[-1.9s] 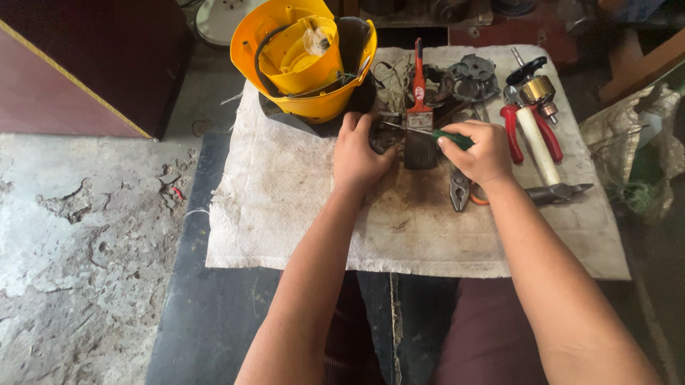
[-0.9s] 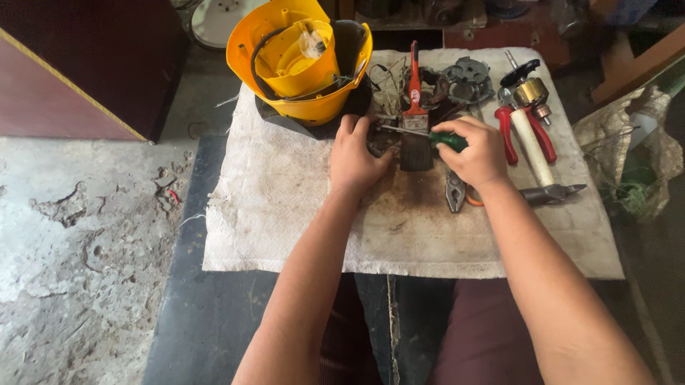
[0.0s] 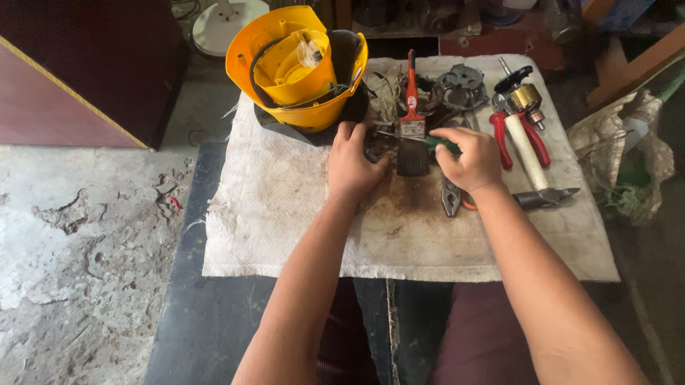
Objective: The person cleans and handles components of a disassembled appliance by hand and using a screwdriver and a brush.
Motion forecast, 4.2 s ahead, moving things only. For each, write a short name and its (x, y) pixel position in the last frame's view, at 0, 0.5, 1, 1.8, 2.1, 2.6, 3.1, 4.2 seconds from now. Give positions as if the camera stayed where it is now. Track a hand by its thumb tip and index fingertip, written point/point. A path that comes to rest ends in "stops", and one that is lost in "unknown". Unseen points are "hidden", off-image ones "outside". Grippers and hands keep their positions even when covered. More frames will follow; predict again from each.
green-handled screwdriver: (427, 140) (427, 142) (435, 136) (480, 136) stops
right hand: (438, 146)/(432, 132) (436, 151)/(433, 135) (452, 142)/(452, 133) (384, 135)/(386, 127) stops

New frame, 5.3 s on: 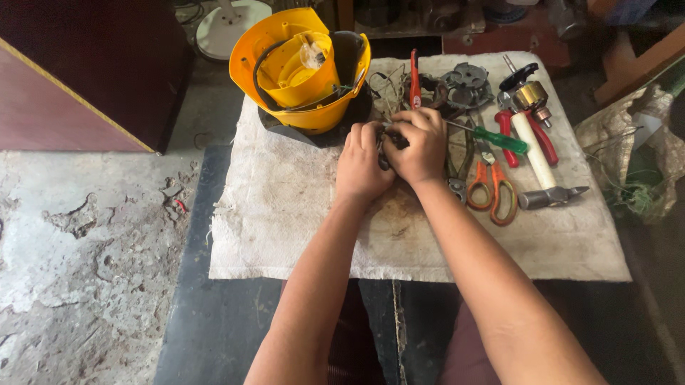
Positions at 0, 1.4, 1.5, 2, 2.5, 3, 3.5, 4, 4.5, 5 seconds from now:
green-handled screwdriver: (485, 135) (476, 132) (475, 131) (481, 139) (481, 139) (481, 139) (468, 147) (438, 124) (435, 145) (444, 138)
dark metal motor bracket: (386, 144) (350, 130) (350, 129) (364, 132) (362, 132) (363, 132) (372, 136) (378, 144) (379, 142) (382, 138)
left hand: (388, 156)/(379, 123) (327, 128)/(322, 120) (327, 128)/(324, 121) (345, 127)/(337, 122) (345, 128)/(340, 123) (350, 127)/(341, 124) (368, 130)/(362, 132) (381, 144)/(370, 134) stops
right hand: (388, 138)/(392, 130) (462, 120)/(459, 118) (463, 117)/(464, 116) (382, 147)/(382, 139) (405, 162)/(402, 155) (380, 176)/(382, 157) (456, 153)/(464, 126) (433, 131)/(433, 108) (434, 155)/(436, 132) (440, 148)/(446, 128)

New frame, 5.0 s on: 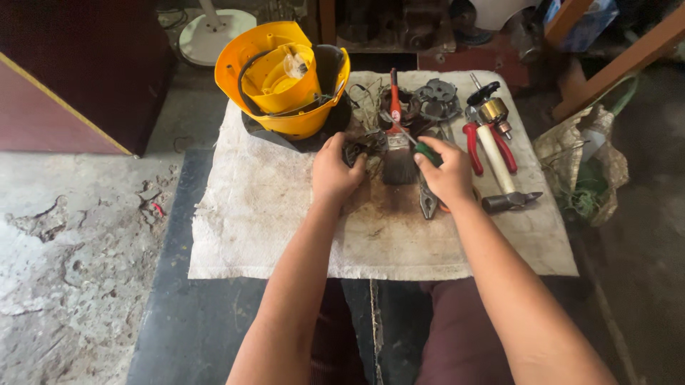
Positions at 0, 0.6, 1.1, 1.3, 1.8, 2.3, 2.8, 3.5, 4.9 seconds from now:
green-handled screwdriver: (420, 148) (424, 139) (423, 142) (427, 140) (425, 142) (427, 146) (434, 124) (426, 136) (420, 136)
left hand: (363, 157)/(349, 140) (362, 151)/(351, 143) (362, 149)/(349, 147) (362, 148)/(349, 143) (373, 173)/(359, 137) (361, 158)/(346, 136) (362, 165)/(351, 137) (361, 169)/(353, 137) (369, 167)/(352, 137)
right hand: (417, 156)/(422, 139) (421, 149)/(428, 131) (425, 150)/(430, 134) (426, 147)/(432, 133) (429, 154)/(434, 136) (429, 154)/(443, 140) (452, 112)/(466, 103) (443, 126)/(461, 114) (434, 125)/(449, 115)

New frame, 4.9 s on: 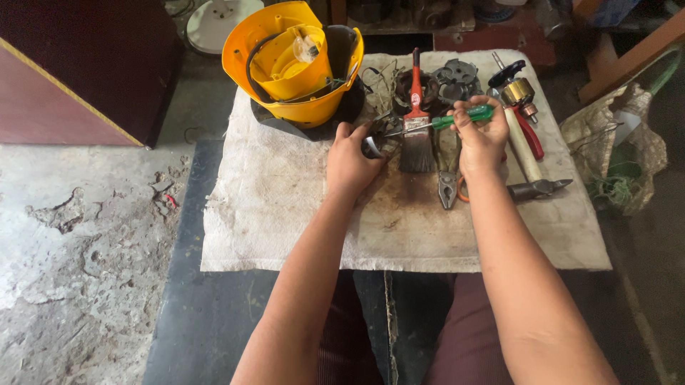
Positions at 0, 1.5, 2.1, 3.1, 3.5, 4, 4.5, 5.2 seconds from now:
green-handled screwdriver: (442, 123) (445, 123) (430, 120) (412, 121) (415, 124) (443, 130) (487, 144) (487, 144)
dark metal motor bracket: (380, 139) (386, 142) (380, 138) (379, 138) (380, 137) (372, 135) (364, 138) (375, 136)
left hand: (386, 156)/(369, 124) (389, 160)/(378, 123) (374, 154)/(369, 123) (374, 154)/(368, 125) (375, 155)/(370, 125) (371, 133)/(351, 122) (365, 140)/(350, 127) (370, 148)/(354, 123)
right hand: (458, 111)/(474, 100) (456, 113)/(474, 96) (438, 116)/(444, 113) (415, 122)/(425, 115) (416, 120)/(437, 130) (446, 136)/(453, 127) (400, 155)/(401, 147) (382, 157)/(391, 151)

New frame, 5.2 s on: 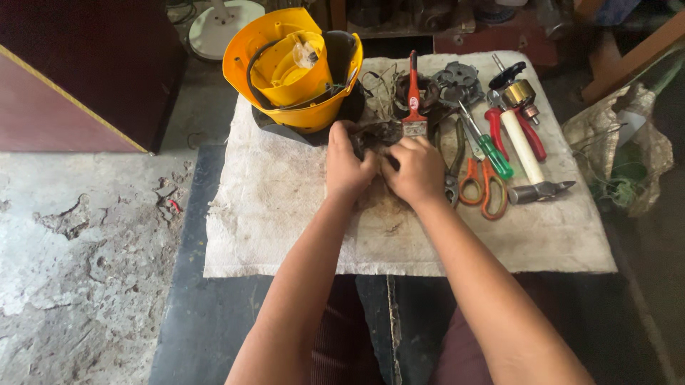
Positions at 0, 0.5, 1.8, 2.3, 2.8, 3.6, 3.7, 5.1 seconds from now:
left hand: (369, 151)/(353, 126) (360, 154)/(361, 126) (365, 149)/(360, 120) (367, 150)/(366, 124) (367, 152)/(368, 127) stops
right hand: (381, 160)/(390, 154) (396, 159)/(393, 154) (387, 149)/(390, 145) (383, 138)/(384, 132) stops

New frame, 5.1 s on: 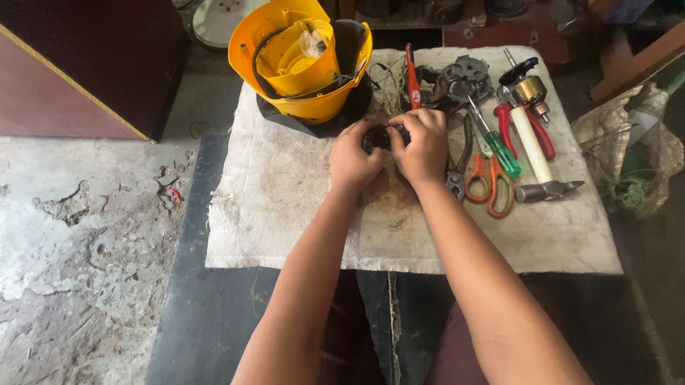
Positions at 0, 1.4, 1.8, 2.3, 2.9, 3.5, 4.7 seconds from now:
right hand: (391, 130)/(394, 123) (387, 131)/(390, 124) (387, 134)/(389, 125) (389, 131)/(393, 126) (389, 131)/(391, 125) (391, 131)/(391, 124) (497, 139)/(506, 116)

